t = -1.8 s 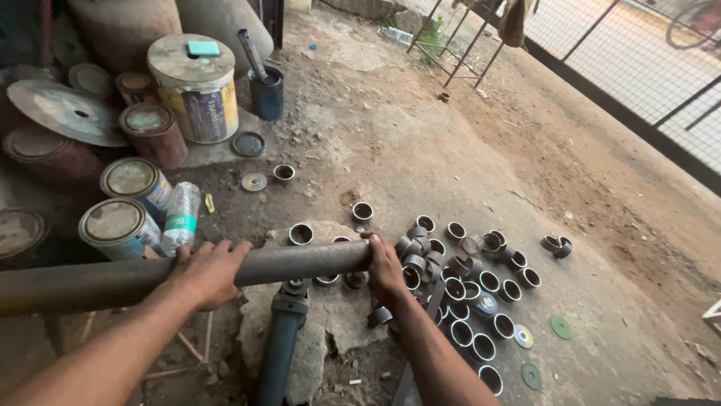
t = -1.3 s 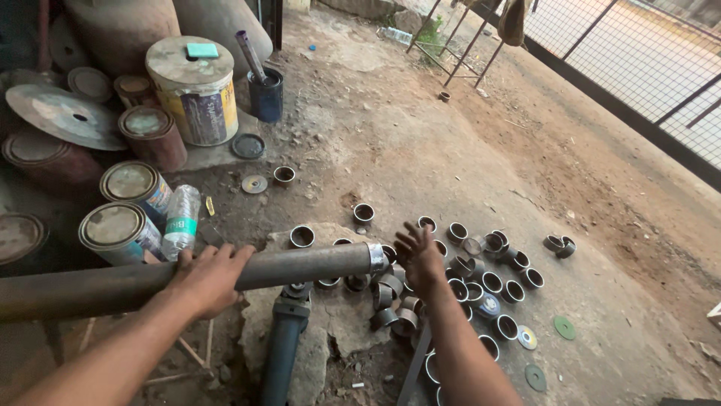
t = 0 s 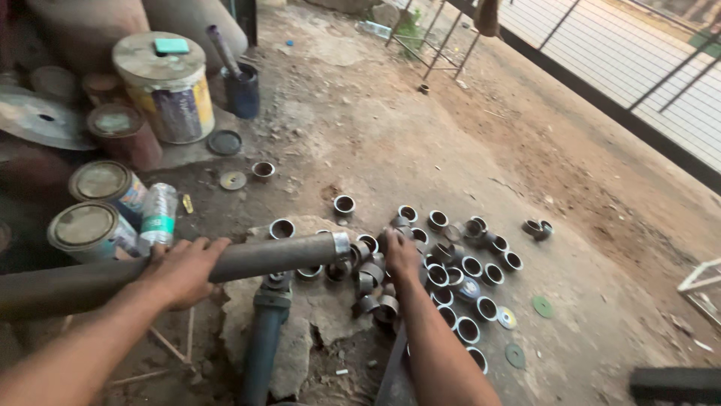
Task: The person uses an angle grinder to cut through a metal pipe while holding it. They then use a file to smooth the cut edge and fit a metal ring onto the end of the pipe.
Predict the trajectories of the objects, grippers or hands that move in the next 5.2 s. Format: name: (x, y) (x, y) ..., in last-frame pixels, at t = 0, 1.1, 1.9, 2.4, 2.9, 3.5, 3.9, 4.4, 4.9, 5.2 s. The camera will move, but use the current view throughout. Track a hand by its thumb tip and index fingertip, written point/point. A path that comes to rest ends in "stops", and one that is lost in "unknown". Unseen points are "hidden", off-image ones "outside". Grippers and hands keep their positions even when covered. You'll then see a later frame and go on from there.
long dark metal pipe: (169, 274) (177, 266) (200, 264) stops
shiny silver metal band: (341, 244) (333, 240) (328, 245) (328, 246) (327, 246) (330, 247) (331, 248) stops
long flat metal file: (400, 342) (399, 296) (360, 283) (361, 286) (360, 285) (358, 286) (355, 288) (355, 289) (356, 285) (359, 284)
left hand: (214, 291)/(225, 239) (202, 272)/(218, 237) (196, 287)/(218, 256) (215, 280)/(220, 241) (216, 279)/(217, 244) (220, 279)/(218, 245) (217, 291)/(224, 252) (219, 263)/(233, 236) (222, 293)/(235, 249) (234, 273)/(245, 241)
right hand: (389, 228)/(389, 232) (380, 293)/(390, 281) (337, 278)/(337, 269) (333, 275)/(336, 266) (337, 276)/(337, 266) (337, 277)/(337, 265) (333, 277)/(333, 266) (335, 281)/(336, 271) (333, 276)/(337, 268) (334, 270)/(339, 266)

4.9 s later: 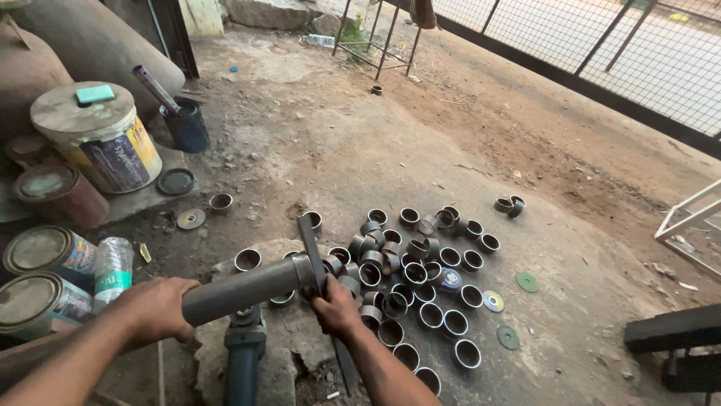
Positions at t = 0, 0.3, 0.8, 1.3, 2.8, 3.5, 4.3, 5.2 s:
long flat metal file: (328, 304) (330, 303) (327, 304) (327, 308) (330, 302) (331, 306) (332, 305) (383, 313)
left hand: (189, 338)/(200, 288) (200, 314)/(209, 278) (197, 332)/(205, 284) (197, 324)/(204, 295) (201, 329)/(209, 283) (202, 327)/(209, 283) (200, 329)/(207, 279) (200, 321)/(213, 285)
right hand: (311, 297)/(315, 288) (310, 290)/(316, 285) (314, 296)/(316, 288) (315, 305)/(311, 290) (315, 297)/(313, 285) (316, 302)/(310, 286) (315, 302)/(314, 289) (377, 308)/(390, 298)

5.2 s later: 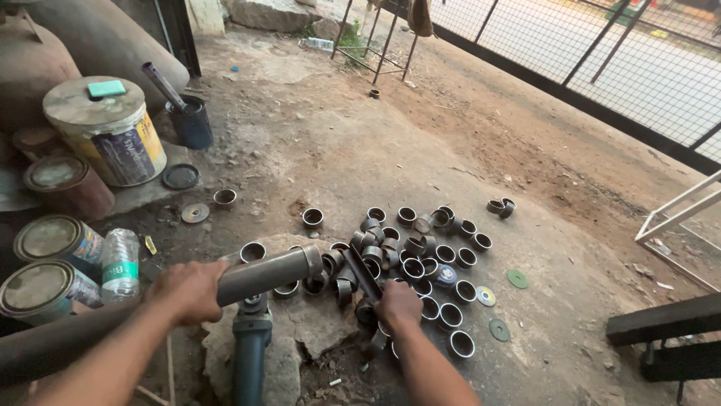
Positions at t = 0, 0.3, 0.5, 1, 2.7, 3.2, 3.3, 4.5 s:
long dark metal pipe: (162, 307) (159, 308) (158, 312) (149, 317) (138, 325) (196, 311) (200, 305) (171, 329)
shiny silver metal band: (313, 261) (309, 262) (311, 262) (314, 261) (316, 264) (324, 273) (311, 272) (281, 294)
long flat metal file: (381, 304) (389, 303) (389, 300) (403, 315) stops
left hand: (208, 310)/(220, 276) (209, 320)/(220, 276) (220, 312)/(224, 277) (231, 312)/(229, 269) (226, 311)/(228, 281) (222, 306)/(234, 269) (204, 317)/(215, 272) (148, 347)/(165, 308)
right hand: (375, 301)/(387, 292) (363, 304)/(372, 296) (362, 303)/(369, 291) (342, 376)/(335, 356) (373, 295)/(357, 279) (376, 196)/(375, 191) (364, 202)/(365, 197) (352, 211)/(353, 208)

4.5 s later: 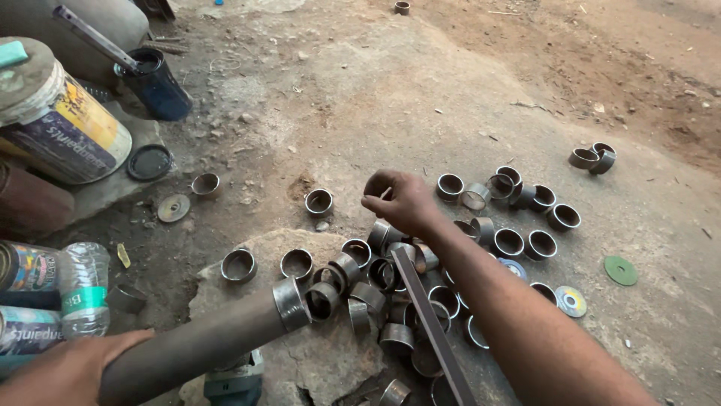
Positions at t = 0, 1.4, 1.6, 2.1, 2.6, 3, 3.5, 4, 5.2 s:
long dark metal pipe: (152, 368) (106, 387) (86, 403) (94, 396) (92, 396) (92, 395) (99, 386) (91, 387) (98, 388)
shiny silver metal band: (290, 304) (313, 301) (312, 303) (313, 300) (320, 294) (320, 293) (319, 293) (311, 300) (317, 297)
left hand: (120, 400)/(147, 339) (156, 401)/(157, 334) (147, 400)/(155, 340) (144, 389)/(159, 334) (137, 392)/(158, 332) (139, 393)/(157, 331) (154, 388)/(159, 325) (136, 365)/(150, 337) (136, 361)/(151, 327)
right hand: (366, 202)/(369, 196) (293, 244)/(286, 244) (291, 263)/(288, 251) (291, 266)/(288, 260) (293, 268)/(290, 263) (294, 267)/(292, 262) (290, 264)/(297, 264) (288, 276)/(291, 274) (283, 278)/(291, 274)

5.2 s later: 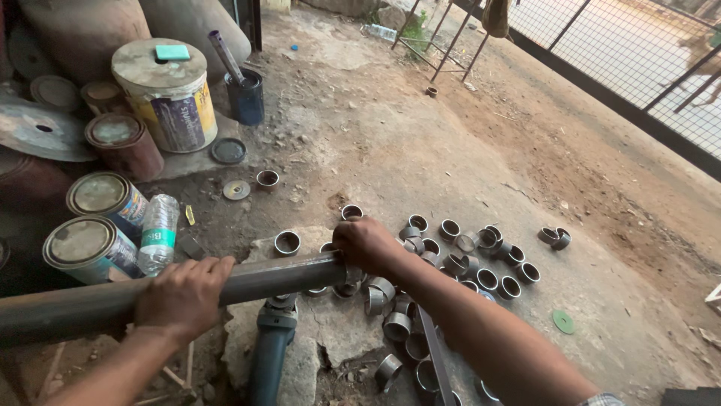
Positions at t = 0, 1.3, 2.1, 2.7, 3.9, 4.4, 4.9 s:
long dark metal pipe: (184, 294) (175, 294) (173, 295) (170, 291) (160, 290) stops
left hand: (214, 282)/(230, 261) (209, 308)/(225, 267) (201, 308)/(216, 265) (190, 318)/(209, 291) (211, 315)/(216, 263) (199, 316)/(209, 272) (200, 314)/(209, 268)
right hand: (331, 250)/(336, 250) (339, 250)/(340, 250) (331, 253)/(334, 249) (332, 250)/(331, 247) (354, 370)/(357, 360) (343, 295)/(336, 236) (345, 285)/(343, 256)

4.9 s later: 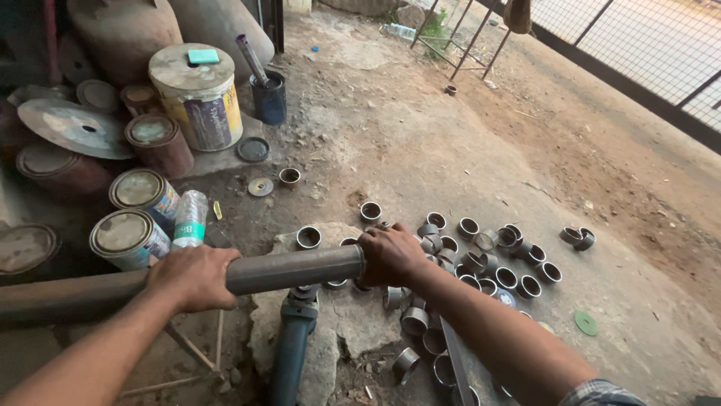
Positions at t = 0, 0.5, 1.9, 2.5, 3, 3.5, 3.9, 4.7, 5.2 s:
long dark metal pipe: (189, 282) (190, 282) (232, 278) (222, 294) stops
shiny silver metal band: (367, 262) hidden (385, 400) hidden hidden hidden hidden hidden hidden
blue angle grinder: (294, 341) (294, 341) (294, 341) (294, 341) (284, 321) (283, 318) (295, 318) (443, 338) (470, 313)
left hand: (227, 300)/(235, 258) (230, 301)/(238, 258) (235, 295)/(239, 253) (297, 325)/(308, 299) (304, 354)/(265, 318) (296, 355)/(268, 328) (300, 354)/(281, 322) (458, 379)/(451, 362) outside/(476, 366)
right hand: (363, 278)/(362, 250) (388, 275)/(385, 259) (602, 332)/(604, 310) outside outside outside outside (465, 307)/(439, 317) (501, 283)/(453, 284)

